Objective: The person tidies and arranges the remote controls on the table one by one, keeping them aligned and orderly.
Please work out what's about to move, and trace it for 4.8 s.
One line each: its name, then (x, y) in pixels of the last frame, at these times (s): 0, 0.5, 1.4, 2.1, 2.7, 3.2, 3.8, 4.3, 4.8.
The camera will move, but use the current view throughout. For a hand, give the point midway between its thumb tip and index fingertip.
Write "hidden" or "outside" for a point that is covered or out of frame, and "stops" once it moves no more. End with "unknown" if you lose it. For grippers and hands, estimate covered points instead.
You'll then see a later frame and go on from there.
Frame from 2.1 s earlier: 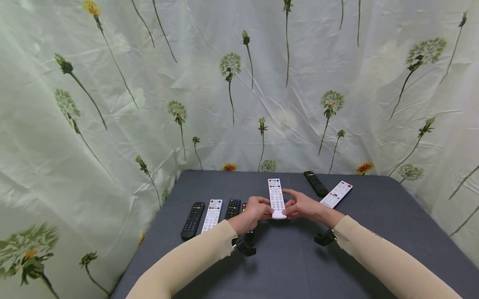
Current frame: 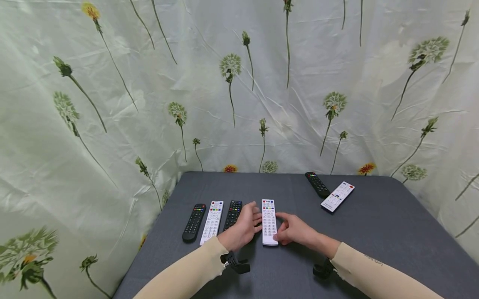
black remote with colored buttons: (317, 184) (317, 184) (317, 184) (319, 182) (313, 186) (308, 193) (306, 194) (303, 190) (298, 192)
left hand: (255, 208) (257, 209) (278, 199) (290, 201) (296, 198) (300, 196) (301, 200) (298, 197) (291, 201)
right hand: (273, 228) (273, 227) (306, 187) (320, 185) (317, 196) (312, 201) (310, 200) (306, 197) (301, 198)

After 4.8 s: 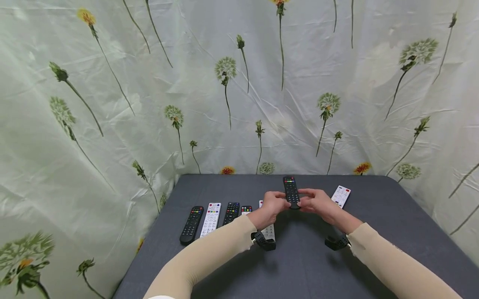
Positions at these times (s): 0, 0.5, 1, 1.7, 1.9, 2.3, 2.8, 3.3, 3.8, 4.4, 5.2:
black remote with colored buttons: (291, 192) (286, 205) (286, 217) (286, 222) (285, 222) (284, 222) (283, 212) stops
white rectangular remote: (338, 199) (338, 199) (338, 199) (338, 199) (338, 199) (338, 199) (338, 199) (338, 199) (336, 202) (335, 201) (328, 200)
left hand: (288, 201) (280, 210) (276, 210) (275, 209) (276, 209) (276, 209) (278, 208) (294, 198) (311, 201) (320, 208) (322, 212)
right hand: (297, 198) (292, 212) (292, 223) (293, 228) (292, 228) (292, 228) (298, 221) (315, 203) (333, 201) (339, 210) (334, 212)

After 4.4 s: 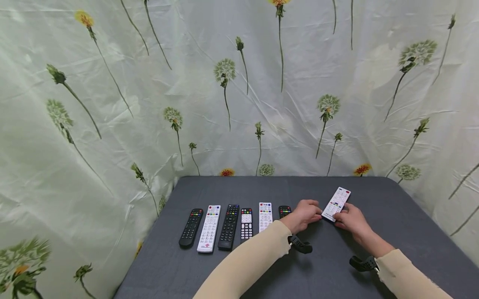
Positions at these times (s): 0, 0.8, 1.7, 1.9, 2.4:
white rectangular remote: (336, 204) (330, 203) (310, 213) (306, 219) (308, 224)
left hand: (321, 210) (322, 214) (306, 227) (305, 230) (307, 231)
right hand: (339, 211) (334, 214) (317, 225) (316, 230) (318, 237)

